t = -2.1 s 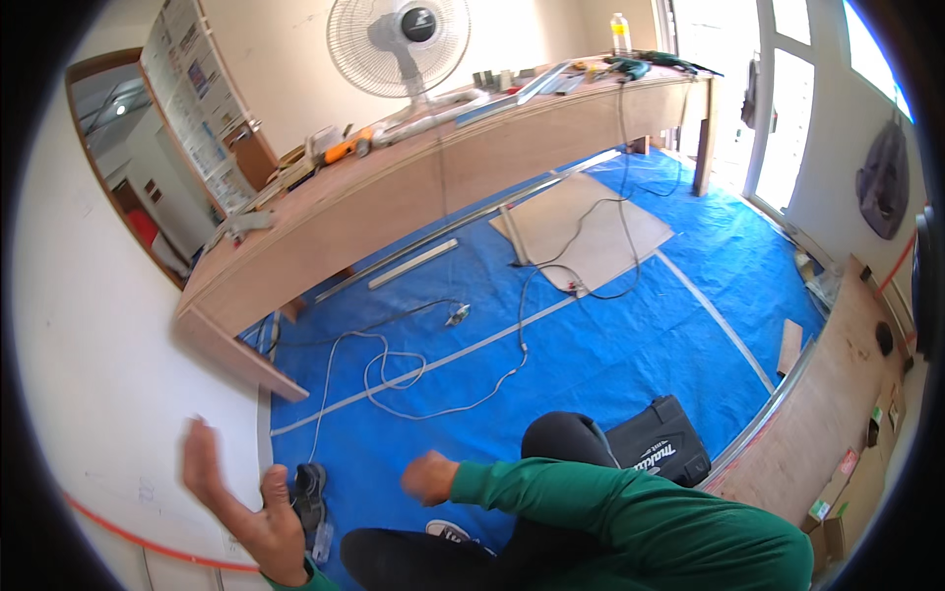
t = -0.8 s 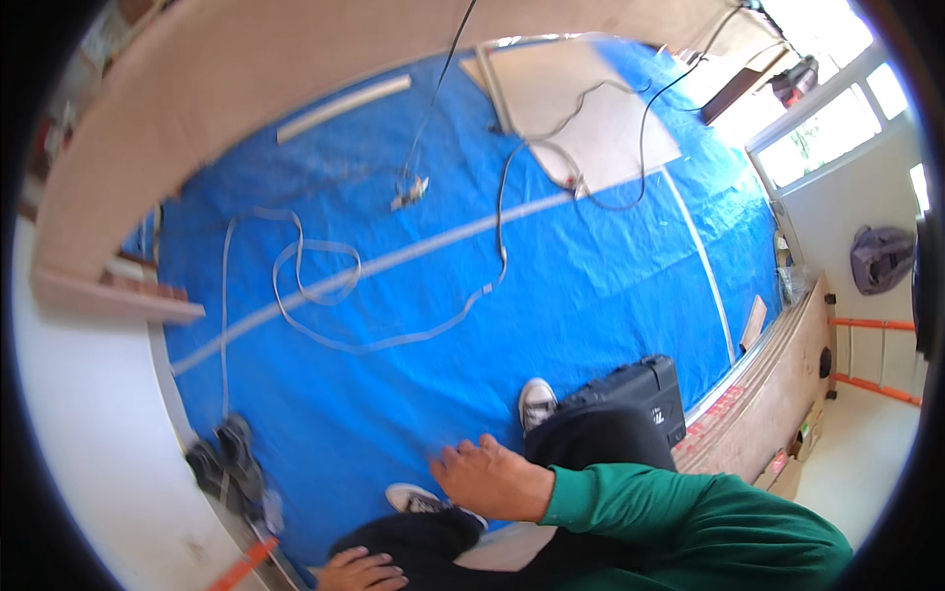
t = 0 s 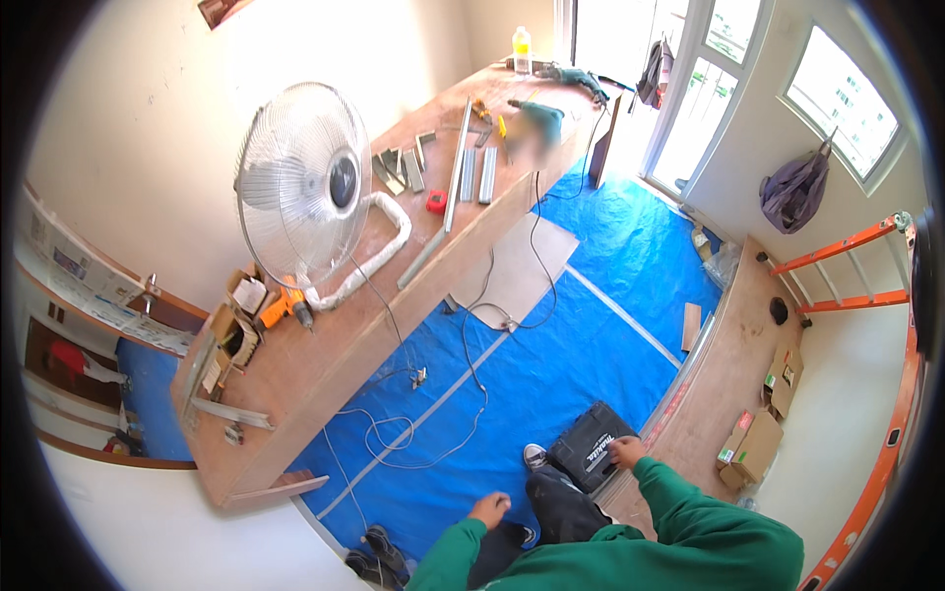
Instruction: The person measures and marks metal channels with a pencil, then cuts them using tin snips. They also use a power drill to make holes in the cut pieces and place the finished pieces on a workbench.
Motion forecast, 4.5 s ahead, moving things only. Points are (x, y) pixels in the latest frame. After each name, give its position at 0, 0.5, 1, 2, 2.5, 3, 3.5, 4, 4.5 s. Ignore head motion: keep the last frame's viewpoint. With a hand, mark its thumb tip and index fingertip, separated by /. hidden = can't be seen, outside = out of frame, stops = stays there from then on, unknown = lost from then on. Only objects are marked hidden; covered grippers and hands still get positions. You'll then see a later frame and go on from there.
long metal channel: (449, 214) (449, 214) (449, 214) (449, 214) (463, 179) (445, 166) (493, 209) (508, 275) (501, 262)
left hand: (509, 502)/(508, 497) (415, 477)/(416, 478) (438, 425)/(439, 425) (487, 247)/(478, 242) (469, 179)/(453, 174) (449, 158)/(440, 164) (512, 200)/(485, 207) (523, 252)/(498, 259) (516, 242)/(495, 247)
right hand: (608, 443)/(607, 447) (616, 443)/(616, 446) (622, 430)/(621, 435) (653, 305)/(653, 308) (675, 251)/(677, 258) (599, 140)/(598, 143) (550, 125)/(534, 117) (558, 113)/(555, 113) (553, 125)/(550, 120)

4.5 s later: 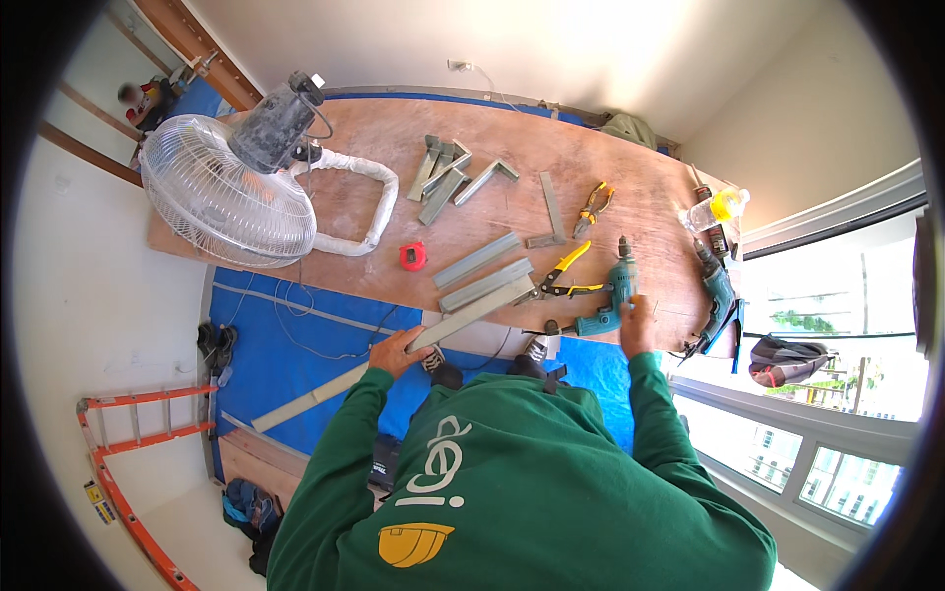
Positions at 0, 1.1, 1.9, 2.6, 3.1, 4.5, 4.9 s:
yellow pencil: (628, 306) (584, 297) (571, 286) (497, 302) (473, 313) stops
right hand: (624, 302)/(632, 293) (567, 306)/(572, 294) (537, 282)/(531, 289) (474, 314)/(476, 308) (458, 325)/(460, 320) stops

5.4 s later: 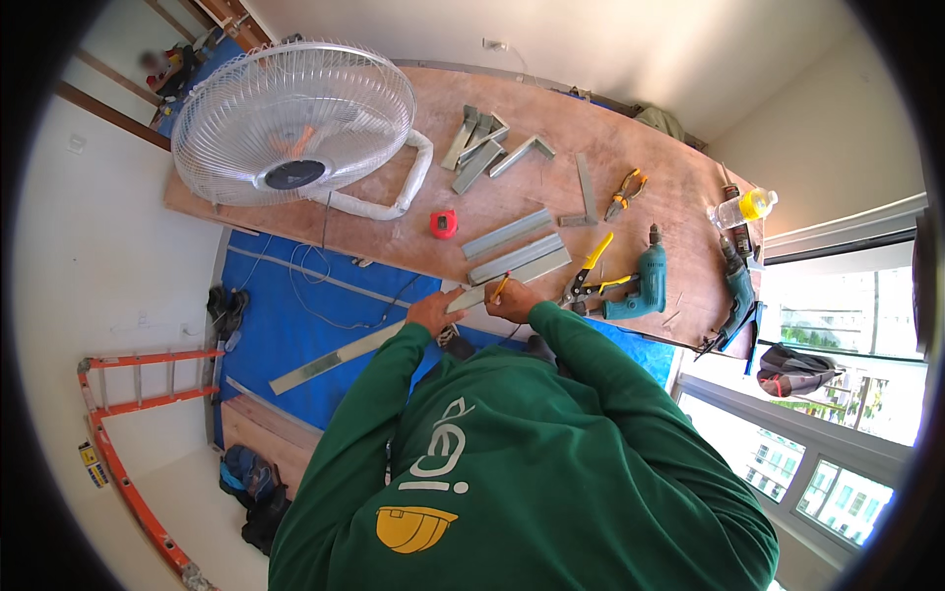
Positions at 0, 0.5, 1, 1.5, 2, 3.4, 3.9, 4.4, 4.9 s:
long metal channel: (425, 318) (442, 316) (480, 277) (456, 298) (459, 283) (540, 251) (555, 265) (560, 260) (562, 260)
yellow pencil: (499, 288) (620, 284) (612, 204) (627, 194) (646, 235) (608, 232) (601, 247) stops
metal try square: (586, 199) (586, 199) (593, 206) (598, 212) (620, 226) (569, 217) (567, 232) stops
left hand: (468, 315)/(458, 291) (474, 318)/(466, 290) (526, 267)/(511, 236) (525, 257)/(508, 228) (536, 254)/(523, 222) (563, 259)/(538, 219) (570, 310)/(566, 240) (565, 305)/(575, 251) (564, 304)/(576, 251)
right hand: (487, 303)/(491, 300) (610, 270)/(599, 277) (567, 212)/(576, 223) (600, 201)/(609, 199) (627, 231)/(628, 235) (583, 252)/(578, 260) (578, 267)/(577, 270) stops

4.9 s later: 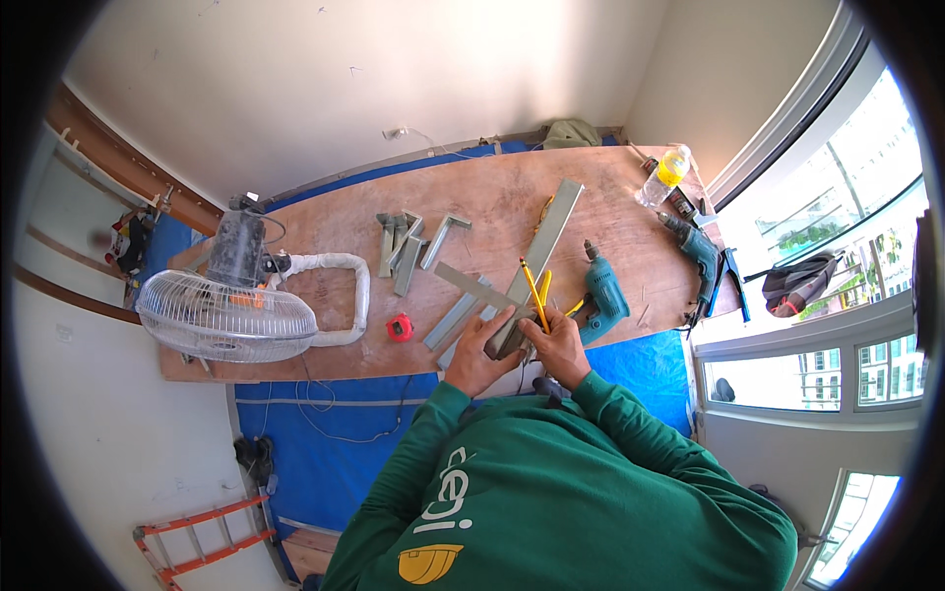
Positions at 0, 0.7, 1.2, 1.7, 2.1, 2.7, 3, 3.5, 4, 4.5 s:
long metal channel: (502, 321) (497, 323) (493, 326) (488, 328) (440, 361) (420, 386) (396, 449) (351, 480) (349, 502) (280, 480)
yellow pencil: (534, 295) (557, 255) (546, 302) (540, 311) (603, 300) (687, 320) (682, 267) (593, 357) (568, 351) (592, 390)
metal try square: (493, 297) (490, 298) (484, 297) (481, 302) (575, 266) (676, 294) (659, 241) (572, 308) (544, 314) (588, 350)
left hand: (522, 356)/(510, 307) (521, 357)/(507, 309) (519, 359)/(506, 310) (513, 361)/(499, 312) (465, 358)/(443, 325) (440, 383)/(435, 357) (406, 450)/(396, 435) (364, 484)/(352, 471) (360, 504)/(352, 491) (285, 485)/(282, 472)
right hand: (522, 323)/(523, 321) (553, 270)/(553, 270) (525, 306)/(527, 302) (516, 317)/(522, 331) (593, 290)/(586, 298) (686, 306)/(675, 307) (677, 256)/(669, 258) (591, 338)/(589, 334) (562, 335)/(558, 334) (596, 371)/(594, 366)

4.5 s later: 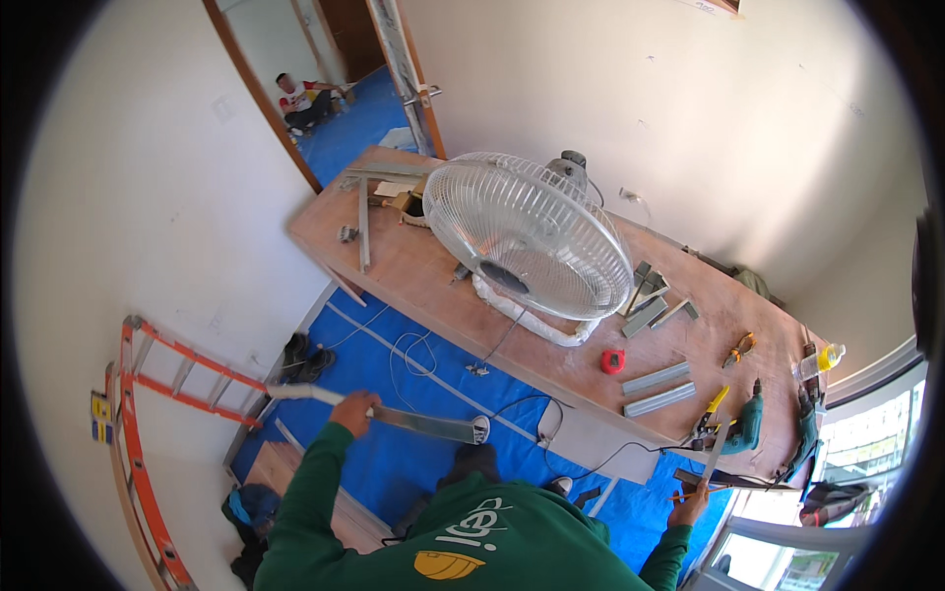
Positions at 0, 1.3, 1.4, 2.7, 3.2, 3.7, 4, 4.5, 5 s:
long metal channel: (375, 412) (390, 264) stops
yellow pencil: (691, 495) (567, 587) (576, 586) (680, 506) (708, 462) (760, 410) (776, 392) (754, 400) (704, 366)
metal try square: (709, 462) (621, 560) (625, 557) (668, 481) (682, 429) (740, 398) (758, 376) (737, 383) (690, 349)
left hand: (366, 418)/(376, 405) (387, 301)/(388, 281) (399, 330)/(402, 315) (630, 524)/(633, 507) (661, 480)/(656, 466) (634, 417)/(632, 403) (633, 400)/(632, 385) (633, 420)/(636, 396) (629, 434)/(632, 408)
right hand: (707, 480)/(702, 478) (604, 583)/(596, 580) (607, 581)/(599, 577) (664, 506)/(652, 510) (693, 461)/(684, 464) (744, 417)/(739, 422) (757, 399)/(752, 408) (735, 406)/(730, 410) (693, 375)/(695, 370)

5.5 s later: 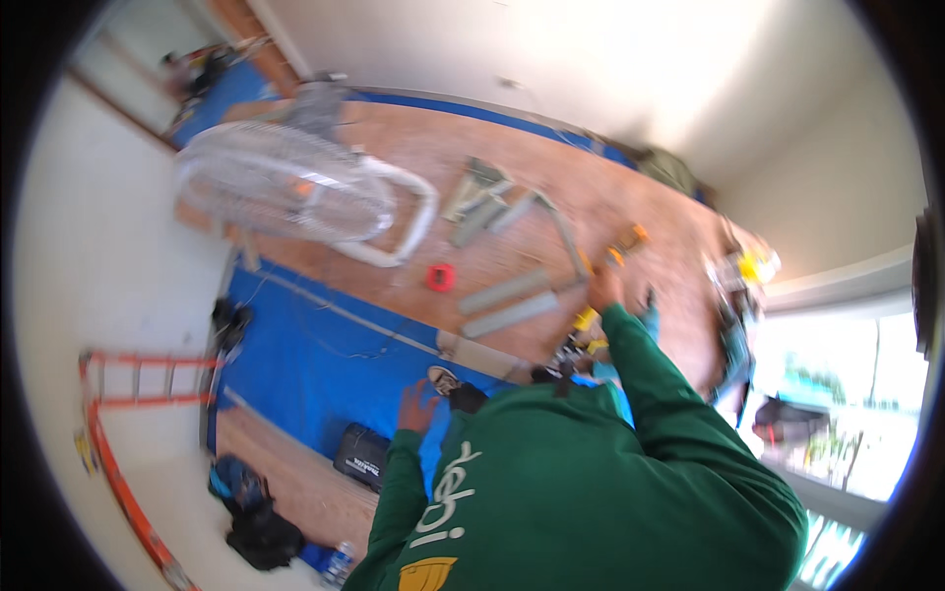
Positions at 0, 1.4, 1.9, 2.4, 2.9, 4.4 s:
long metal channel: (232, 232) (232, 232) (232, 232) (232, 232) (232, 232) (123, 318)
yellow pencil: (613, 257) (539, 262) stops
yellow-handled tin snips: (579, 340) (580, 329) (578, 332) (569, 328) (460, 406) (269, 383)
left hand: (437, 398)/(424, 380) (439, 405)/(431, 399) (421, 431)/(418, 428) (368, 437)/(371, 426) (280, 360)/(273, 352) (124, 306)/(143, 283)
right hand: (592, 275)/(592, 267) (582, 355)/(573, 324) (577, 343)/(568, 315) (583, 349)/(586, 322) (474, 415)/(464, 416) (285, 427)/(287, 374)

